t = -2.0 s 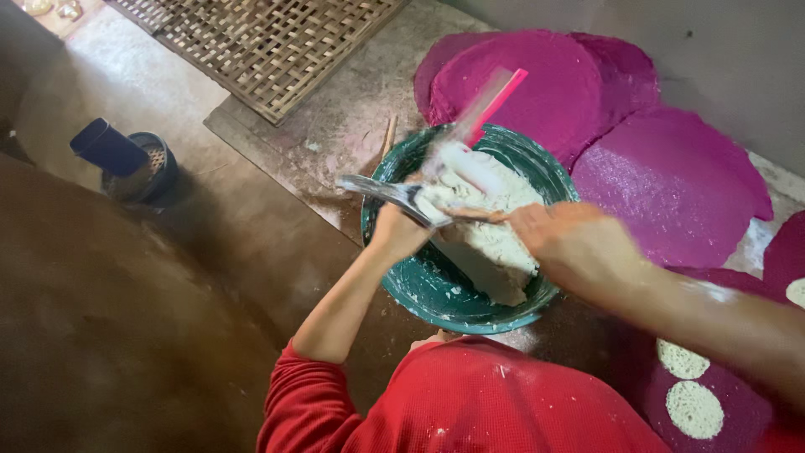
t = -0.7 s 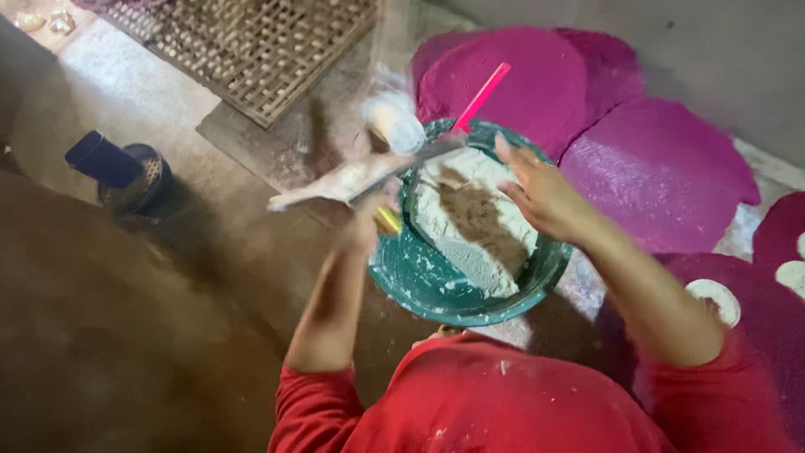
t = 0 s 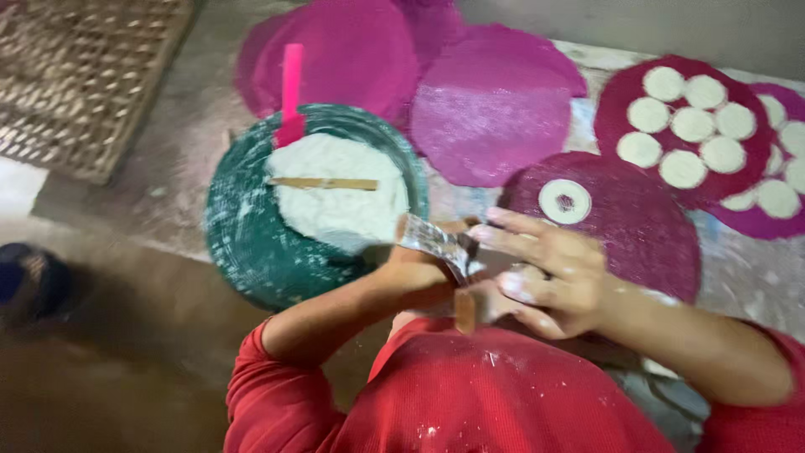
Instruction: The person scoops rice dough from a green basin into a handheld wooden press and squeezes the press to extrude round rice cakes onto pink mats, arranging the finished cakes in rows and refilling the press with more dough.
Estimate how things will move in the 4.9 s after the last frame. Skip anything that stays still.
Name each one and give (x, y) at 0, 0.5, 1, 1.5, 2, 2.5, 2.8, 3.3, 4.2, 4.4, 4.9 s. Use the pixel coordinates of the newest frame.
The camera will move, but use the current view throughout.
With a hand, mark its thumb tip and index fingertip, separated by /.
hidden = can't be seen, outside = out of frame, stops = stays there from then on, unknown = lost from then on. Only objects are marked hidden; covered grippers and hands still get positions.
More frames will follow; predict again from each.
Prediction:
wooden press base with brass cylinder: (450, 252) (627, 194) (596, 190) (596, 180) (615, 175) (739, 238) (768, 273) (777, 329) (778, 311) (790, 332) outside
wooden press plunger with white piston: (484, 292) (693, 172) (623, 175) (625, 163) (650, 174) (778, 272) outside outside outside outside outside
white plastic ring mold: (565, 201) (565, 201) (565, 201) (565, 201) (565, 201) (563, 200) (602, 197) (599, 189) (644, 242) (653, 244) (656, 247)
round dark pink mesh mat on tray: (601, 239) (601, 239) (601, 239) (601, 239) (602, 248) (592, 249) (580, 249) (565, 229) (583, 254) (591, 252) (591, 252)
left hand: (487, 277)/(492, 243) (605, 196)/(650, 117) (550, 91)/(560, 106) (558, 72)/(583, 83) (538, 188)/(540, 161) (504, 268)/(488, 239) (516, 189)/(534, 145) (575, 164)/(563, 118) (505, 267)/(494, 239) (542, 258)/(536, 200) (633, 274)/(689, 210)
right hand: (505, 294)/(506, 273) (735, 219)/(654, 235) (638, 200)/(643, 241) (641, 190)/(642, 230) (656, 195)/(634, 221) (774, 304)/(706, 272) (803, 348)/(739, 295) (804, 408)/(760, 343) (795, 380)/(744, 323) outside/(745, 343) outside/(778, 377)

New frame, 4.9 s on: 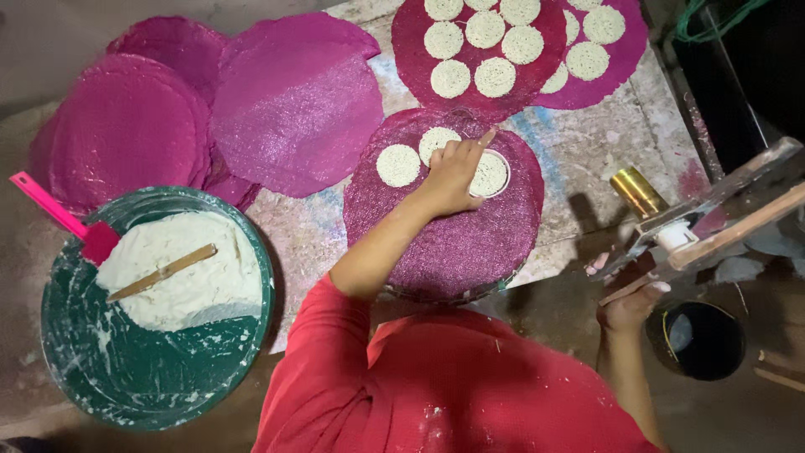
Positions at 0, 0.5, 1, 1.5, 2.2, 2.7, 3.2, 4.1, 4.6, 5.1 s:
wooden press base with brass cylinder: (654, 220) (604, 180) (432, 200) (370, 207) (364, 197) (374, 192) (380, 186) (529, 164) (480, 256) (276, 442)
wooden press plunger with white piston: (686, 252) (640, 216) (464, 184) (371, 179) (368, 175) (377, 168) (386, 163) (558, 164) (501, 249) (298, 446)
white plastic ring mold: (485, 174) (383, 216) (379, 211) (379, 211) (379, 211) (379, 211) (379, 211) (411, 202) (430, 196) (433, 198)
left hand: (483, 206)/(492, 127) (396, 244)/(353, 183) (320, 195)/(352, 149) (256, 164)/(275, 173) (262, 150)/(274, 159) (278, 148)/(291, 155) (287, 154)/(326, 145) (422, 232)/(375, 176) (457, 271)/(442, 198) (305, 423)/(318, 387)
right hand: (676, 286)/(634, 235) (645, 248)/(592, 207) (489, 213)/(470, 224) (397, 181)/(439, 200) (391, 171)/(420, 186) (401, 159)/(433, 178) (405, 155)/(438, 175) (575, 189)/(542, 210) (516, 284)/(524, 270) (313, 438)/(340, 385)

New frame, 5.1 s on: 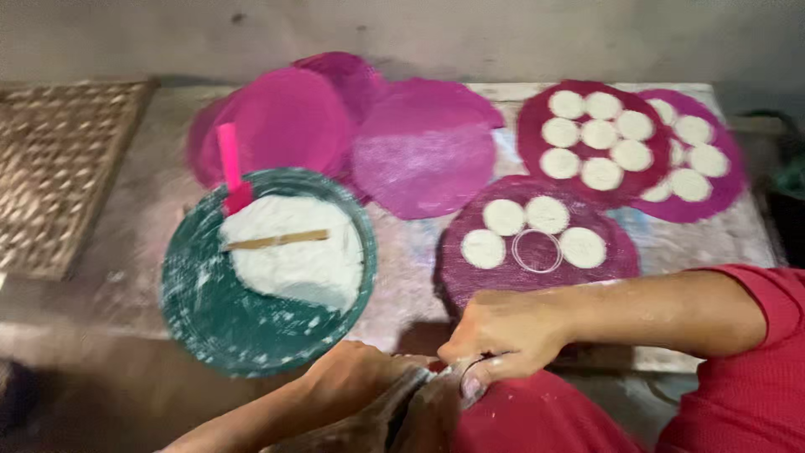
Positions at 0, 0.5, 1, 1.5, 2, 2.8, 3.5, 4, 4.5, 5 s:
wooden press base with brass cylinder: (396, 403) (180, 360) (189, 332) (200, 338) (198, 330) (260, 302) (250, 313) (252, 300) (227, 308) (194, 304)
wooden press plunger with white piston: (440, 403) (322, 321) (183, 267) (187, 279) (192, 271) (281, 247) (271, 247) (282, 239) (245, 241) (182, 234)
flat wooden dough stick: (277, 240) (277, 240) (285, 235) (317, 264) (348, 293) (294, 285) (282, 293) (268, 286) (254, 280) (261, 257)
left hand: (411, 400)/(422, 374) (218, 369)/(225, 350) (217, 314)/(201, 303) (224, 318)/(189, 308) (226, 311)/(188, 300) (294, 294)/(283, 272) (285, 293)/(269, 268) (285, 292)/(267, 259) (263, 290)/(237, 263) (206, 281)/(167, 266)
right hand: (470, 394)/(480, 365) (357, 285)/(349, 271) (297, 244)/(298, 234) (294, 302)/(295, 300) (370, 284)/(356, 289) (317, 277)/(307, 275) (308, 281)/(294, 278) (269, 314)/(261, 296) (280, 271)/(266, 260) (280, 264)/(248, 253)

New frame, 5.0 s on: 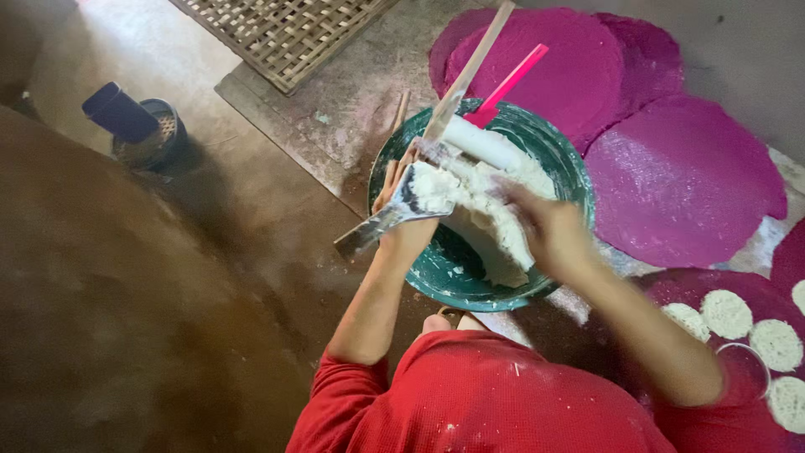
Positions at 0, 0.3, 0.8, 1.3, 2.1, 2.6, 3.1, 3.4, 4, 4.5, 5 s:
wooden press base with brass cylinder: (418, 195) (415, 181) (406, 147) (579, 266) outside (804, 416) (775, 387) (800, 380) (799, 384) (784, 366) outside
wooden press plunger with white piston: (453, 130) (441, 111) (420, 91) (745, 281) outside outside outside outside outside outside outside
flat wooden dough stick: (484, 191) (480, 210) (495, 225) (501, 190) stops
left hand: (439, 183)/(422, 149) (441, 183)/(417, 146) (425, 160)/(409, 133) (604, 308)/(621, 274) outside (799, 294)/outside (753, 266)/(762, 278) (783, 255)/(797, 271) (779, 256)/(794, 273) (795, 243)/outside (716, 397)/(772, 339)
right hand: (517, 215)/(497, 186) (520, 241)/(507, 211) (522, 238)/(509, 216) outside outside outside outside outside outside outside/(804, 431) outside

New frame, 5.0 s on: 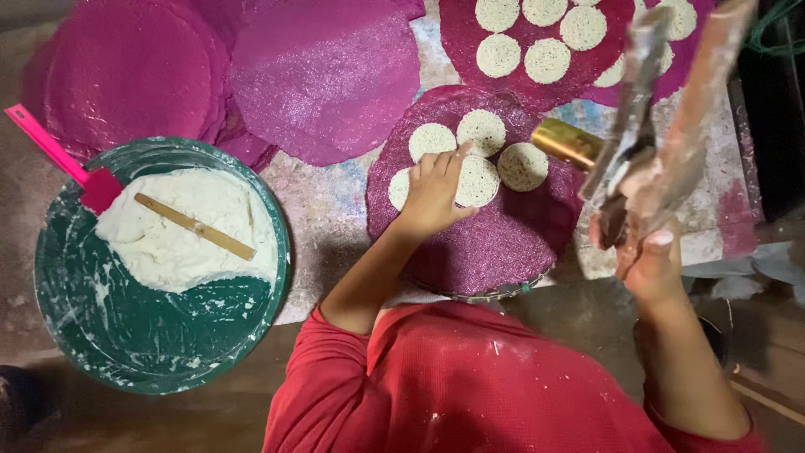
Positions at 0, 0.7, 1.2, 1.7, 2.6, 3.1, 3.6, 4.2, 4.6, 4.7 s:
wooden press base with brass cylinder: (601, 157) (660, 223) (544, 235) (534, 227) (557, 179) (320, 435) outside (120, 329) (125, 330) (112, 331)
wooden press plunger with white piston: (664, 182) (719, 253) (577, 207) (550, 203) (595, 152) outside (204, 336) (69, 260) (93, 253) (74, 254)
flat wooden dough stick: (195, 226) (195, 226) (195, 226) (195, 226) (195, 226) (195, 226) (195, 226) (212, 189) (69, 231) (82, 230)
white plastic ring mold: (473, 181) (521, 218) stops
left hand: (477, 214)/(466, 139) (517, 251)/(518, 180) (455, 118)/(490, 148) (446, 133)/(470, 158) (485, 124)/(496, 161) (343, 407)/(342, 398) outside/(122, 404) (152, 323)/(132, 307) (162, 336)/(135, 308) (151, 327)/(141, 313)
right hand: (664, 240)/(611, 218) (724, 308)/(663, 267) (613, 224)/(609, 271) (586, 214)/(603, 253) (628, 202)/(658, 182) outside/(379, 387) (227, 291)/(211, 285) (235, 198)/(241, 180) (112, 232)/(63, 224) (122, 229)/(72, 222)

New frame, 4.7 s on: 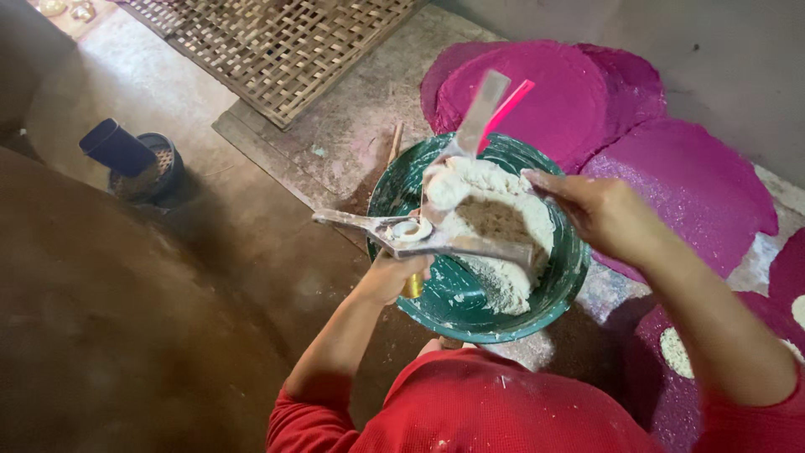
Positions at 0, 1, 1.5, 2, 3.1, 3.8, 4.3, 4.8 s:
wooden press base with brass cylinder: (407, 235) (411, 211) (420, 220) (425, 200) (588, 313) outside outside outside
wooden press plunger with white piston: (450, 176) (443, 140) (463, 171) (441, 142) (774, 330) outside outside outside
flat wooden dough stick: (503, 176) (489, 233) (478, 235) (457, 243) (503, 215) stops
left hand: (433, 258)/(432, 242) (431, 196)/(429, 172) (440, 223)/(431, 183) (434, 204)/(408, 158) (608, 349)/(626, 319) outside outside outside
right hand: (548, 203)/(530, 175) (542, 258)/(521, 233) (534, 265)/(515, 248) (499, 272)/(488, 247) outside/(766, 254) outside outside outside

